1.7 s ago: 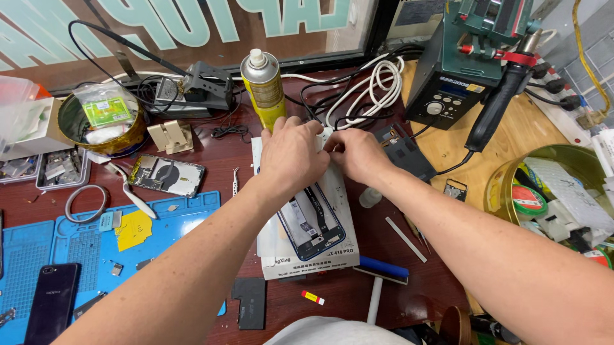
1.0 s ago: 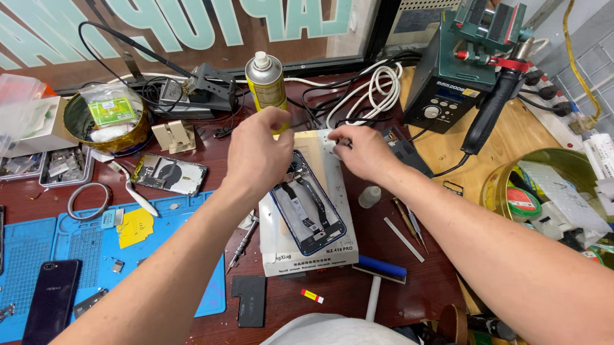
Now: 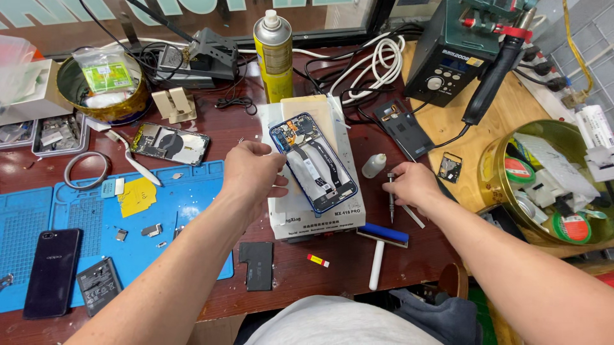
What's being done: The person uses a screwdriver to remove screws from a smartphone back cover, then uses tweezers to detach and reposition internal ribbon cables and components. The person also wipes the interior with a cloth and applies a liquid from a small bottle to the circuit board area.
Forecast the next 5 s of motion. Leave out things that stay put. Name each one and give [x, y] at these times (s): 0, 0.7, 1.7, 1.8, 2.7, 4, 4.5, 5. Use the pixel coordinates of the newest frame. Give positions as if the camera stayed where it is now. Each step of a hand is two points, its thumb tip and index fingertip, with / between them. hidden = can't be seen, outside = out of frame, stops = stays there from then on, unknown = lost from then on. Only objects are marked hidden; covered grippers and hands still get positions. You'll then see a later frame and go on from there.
opened blue smartphone: [313, 163] [313, 163] [313, 163] [313, 163] [313, 163] [320, 150] [338, 109] [344, 88]
curved metal tweezers: [240, 159] [240, 159] [240, 159] [240, 159] [245, 68] [348, 143] [391, 116] [412, 110]
blue roller with white handle: [381, 244] [381, 244] [392, 233] [394, 228] [394, 237] stops
left hand: [284, 160]/[272, 152] [288, 161]/[282, 157] [216, 196]/[214, 197] [224, 192]/[221, 193] [247, 86]/[244, 87] [316, 144]/[307, 141] [316, 121]/[317, 104] [316, 104]/[323, 85]
right hand: [385, 188]/[392, 177] [411, 204]/[418, 200] [384, 225]/[392, 219] [382, 204]/[388, 200] [371, 105]/[369, 111] [337, 158]/[336, 154] [368, 120]/[360, 109] [381, 117]/[374, 102]

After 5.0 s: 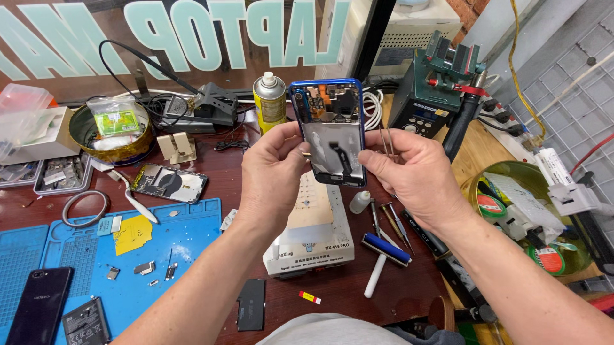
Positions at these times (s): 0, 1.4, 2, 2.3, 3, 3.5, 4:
opened blue smartphone: [330, 132] [319, 132] [314, 155] [313, 160] [312, 173] [308, 176] [316, 173]
curved metal tweezers: [389, 149] [376, 164] [345, 163] [343, 163] [359, 165] [356, 168] [364, 173]
left hand: [307, 144]/[313, 129] [301, 135]/[305, 119] [315, 162]/[324, 149] [315, 167]/[326, 157] [296, 156]/[300, 146] [301, 155]/[308, 152] [303, 175]/[308, 153]
right hand: [362, 156]/[356, 143] [348, 172]/[345, 154] [314, 170]/[316, 158] [313, 172]/[316, 160] [341, 171]/[336, 162] [336, 174]/[330, 167] [344, 174]/[341, 166]

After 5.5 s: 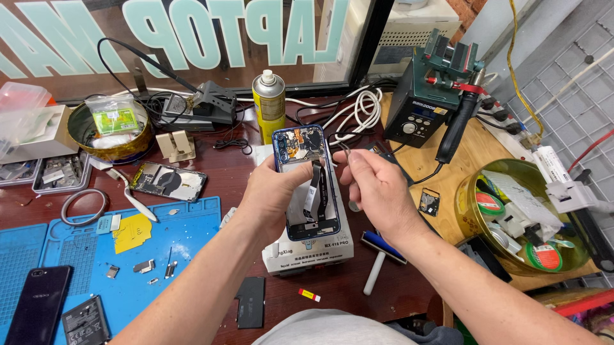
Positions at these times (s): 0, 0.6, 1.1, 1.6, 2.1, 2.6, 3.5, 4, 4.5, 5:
opened blue smartphone: [307, 183] [304, 183] [305, 184] [304, 185] [307, 189] [308, 193] [313, 191] stops
curved metal tweezers: [350, 165] [337, 168] [337, 171] [333, 169] [344, 146] [338, 151] [342, 157] [332, 170] [324, 170] [322, 169]
left hand: [316, 165]/[309, 157] [322, 169]/[308, 161] [324, 174]/[312, 161] [311, 172]/[308, 165] [312, 175]/[310, 167] [314, 178]/[313, 171] [312, 181]/[312, 158] [314, 177]/[320, 160] [316, 181]/[319, 162] [313, 173]/[317, 158]
right hand: [353, 158]/[334, 160] [336, 174]/[332, 164] [335, 177]/[333, 168] [336, 175]/[334, 170] [346, 153]/[339, 138] [338, 155]/[333, 140] [344, 162]/[339, 147] [329, 177]/[325, 162] [326, 175]/[324, 167] [322, 175]/[318, 165]

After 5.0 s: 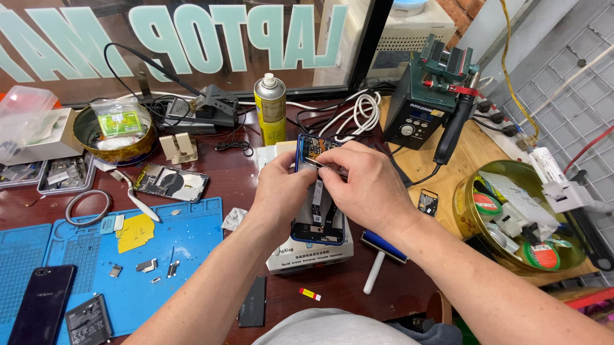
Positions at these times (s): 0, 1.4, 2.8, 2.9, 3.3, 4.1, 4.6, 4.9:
opened blue smartphone: [319, 190] [318, 186] [321, 194] [321, 196] [320, 196] [321, 194] [323, 198] [327, 199]
curved metal tweezers: [323, 167] [316, 174] [314, 173] [315, 175] [323, 177] [337, 161] [346, 151] [343, 150]
left hand: [315, 171]/[318, 156] [309, 178]/[317, 164] [305, 185]/[313, 171] [305, 185]/[313, 171] [303, 186]/[313, 172] [286, 167]/[307, 168] [298, 165]/[313, 168] [299, 165]/[316, 165]
right hand: [323, 172]/[320, 163] [318, 178]/[319, 172] [316, 184]/[308, 162] [315, 185]/[307, 163] [319, 182]/[308, 164] [315, 196]/[305, 164] [334, 164]/[324, 145] [331, 162]/[322, 139]

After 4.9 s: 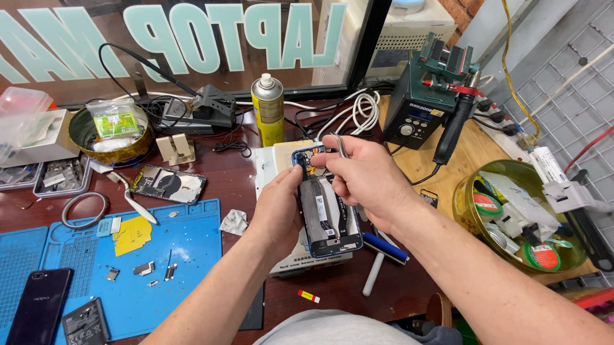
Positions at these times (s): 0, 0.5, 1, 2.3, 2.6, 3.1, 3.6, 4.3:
opened blue smartphone: [326, 201] [326, 199] [325, 199] [319, 204] [317, 206] [317, 208] stops
curved metal tweezers: [342, 151] [345, 159] [343, 164] [348, 183] [344, 187] [343, 187] [342, 188] [334, 179]
left hand: [297, 167]/[315, 166] [300, 167]/[316, 171] [300, 171]/[316, 167] [299, 175]/[314, 172] [299, 177]/[312, 177] [299, 177]/[310, 181] [296, 178]/[305, 181] [300, 193]/[285, 167]
right hand: [330, 163]/[321, 140] [324, 157]/[318, 149] [321, 159]/[313, 152] [331, 163]/[321, 155] [329, 167]/[318, 160] [326, 169]/[317, 165] [320, 165]/[314, 167] [321, 189]/[319, 171]

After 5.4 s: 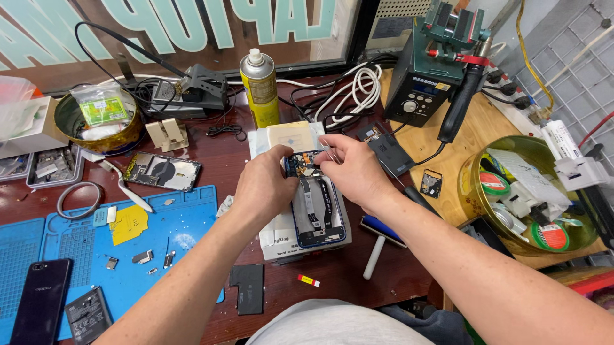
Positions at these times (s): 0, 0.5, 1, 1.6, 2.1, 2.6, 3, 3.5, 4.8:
curved metal tweezers: [334, 155] [313, 159] [323, 149] [307, 164] [325, 155] [324, 155] [324, 154] [320, 159] [326, 155]
right hand: [323, 164]/[318, 139] [315, 164]/[303, 133] [318, 158]/[313, 127] [314, 170]/[294, 139] [318, 160]/[314, 138] [319, 164]/[319, 148] [318, 160]/[312, 142] [316, 163]/[307, 143] [321, 161]/[313, 141]

